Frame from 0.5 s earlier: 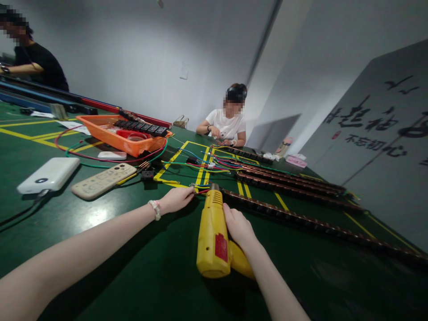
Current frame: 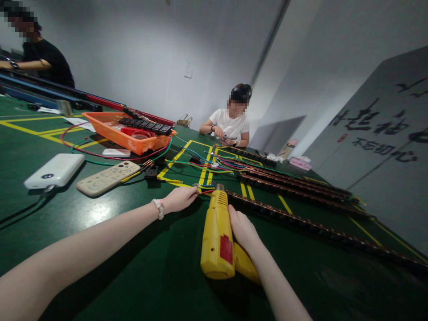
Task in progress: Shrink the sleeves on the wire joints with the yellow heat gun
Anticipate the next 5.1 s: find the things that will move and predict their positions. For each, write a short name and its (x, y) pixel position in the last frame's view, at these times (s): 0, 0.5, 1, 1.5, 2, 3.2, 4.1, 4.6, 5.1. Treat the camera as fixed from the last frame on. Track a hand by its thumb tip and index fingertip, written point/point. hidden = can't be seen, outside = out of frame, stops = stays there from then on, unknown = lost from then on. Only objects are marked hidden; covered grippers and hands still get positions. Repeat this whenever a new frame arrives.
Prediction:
yellow heat gun: (219, 236) (209, 253) (211, 244) (216, 240) (215, 243) (219, 239) (211, 248) (217, 239) (211, 246)
right hand: (230, 205)/(226, 219) (217, 217)/(213, 221) (220, 214)/(218, 217) (227, 206)/(224, 219) (222, 211)/(219, 212) (227, 206)/(223, 222) (215, 211)/(215, 228) (224, 206)/(223, 223) (217, 209)/(215, 229)

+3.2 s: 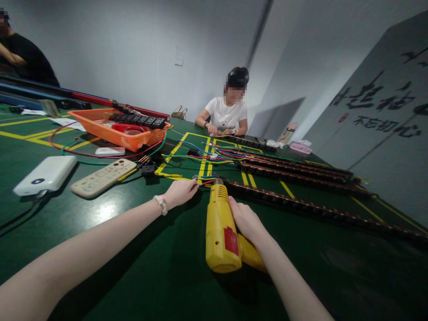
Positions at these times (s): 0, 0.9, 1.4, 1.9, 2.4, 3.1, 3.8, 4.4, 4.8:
yellow heat gun: (223, 229) (215, 239) (221, 229) (215, 237) (213, 240) (218, 230) (213, 240) (217, 227) (216, 229)
right hand: (229, 196)/(226, 213) (216, 202)/(218, 219) (226, 196)/(225, 214) (218, 200)/(218, 220) (215, 201)/(215, 221) (223, 198)/(223, 215) (214, 203)/(216, 223) (223, 195)/(225, 213) (222, 197)/(221, 215)

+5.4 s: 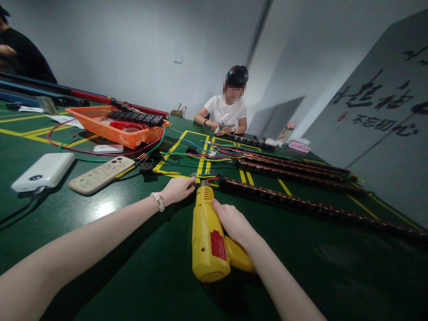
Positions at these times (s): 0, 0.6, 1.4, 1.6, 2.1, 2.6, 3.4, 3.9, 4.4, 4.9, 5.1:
yellow heat gun: (209, 235) (209, 232) (214, 230) (213, 234) (211, 236) (222, 220) (214, 234) (208, 241) (220, 227) (225, 224) (219, 229)
right hand: (213, 198)/(213, 217) (213, 197)/(212, 214) (216, 196)/(215, 213) (213, 198)/(213, 218) (211, 199)/(218, 223) (231, 188)/(232, 209) (217, 198)/(218, 218) (211, 201)/(214, 225) (225, 194)/(226, 213) (228, 193)/(228, 212) (222, 196)/(221, 214)

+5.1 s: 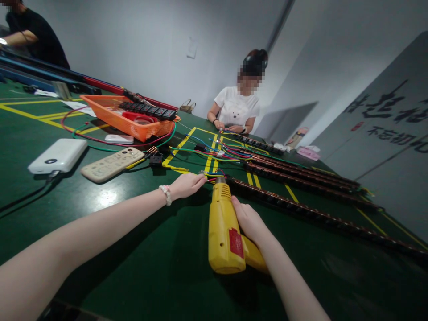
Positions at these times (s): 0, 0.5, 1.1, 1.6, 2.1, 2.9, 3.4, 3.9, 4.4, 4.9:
yellow heat gun: (226, 229) (217, 238) (230, 226) (231, 228) (223, 244) (228, 229) (233, 227) (219, 242) (220, 236) (230, 223)
right hand: (232, 197)/(228, 215) (223, 200)/(222, 221) (238, 193)/(235, 211) (237, 197)/(233, 215) (228, 204)/(226, 227) (236, 198)/(235, 216) (240, 199)/(237, 212) (225, 204)/(223, 226) (226, 202)/(225, 221) (239, 195)/(238, 213)

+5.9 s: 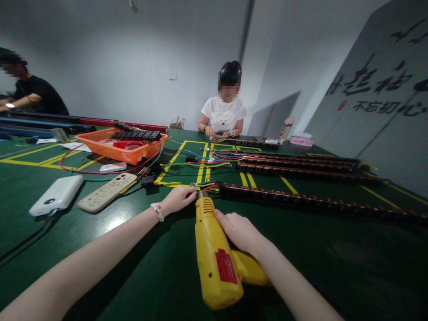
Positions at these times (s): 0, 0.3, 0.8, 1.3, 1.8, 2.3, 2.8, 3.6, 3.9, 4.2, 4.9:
yellow heat gun: (217, 253) (222, 241) (221, 238) (220, 235) (219, 233) (214, 243) (225, 238) (220, 238) (219, 241) (215, 237) (212, 231)
left hand: (199, 194)/(194, 197) (213, 193)/(217, 201) unknown
right hand: (215, 210)/(219, 229) (225, 205)/(226, 220) (197, 192)/(195, 188) unknown

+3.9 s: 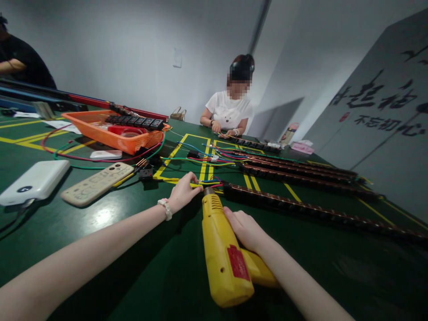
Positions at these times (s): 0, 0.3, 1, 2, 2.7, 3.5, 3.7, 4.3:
yellow heat gun: (225, 251) (220, 246) (217, 239) (231, 234) (216, 240) (209, 250) (209, 247) (210, 242)
left hand: (201, 188)/(197, 184) (200, 186)/(197, 181) (197, 181)/(200, 180) (200, 182)/(197, 185) (199, 179)/(196, 187) (197, 180)/(196, 185) (197, 180)/(196, 185) (195, 185)/(194, 190)
right hand: (224, 207)/(227, 229) (221, 204)/(225, 226) (220, 201)/(223, 221) (238, 207)/(238, 208) (217, 236)/(221, 202) (215, 237)/(212, 208) (218, 233)/(213, 206) (221, 309)/(218, 223)

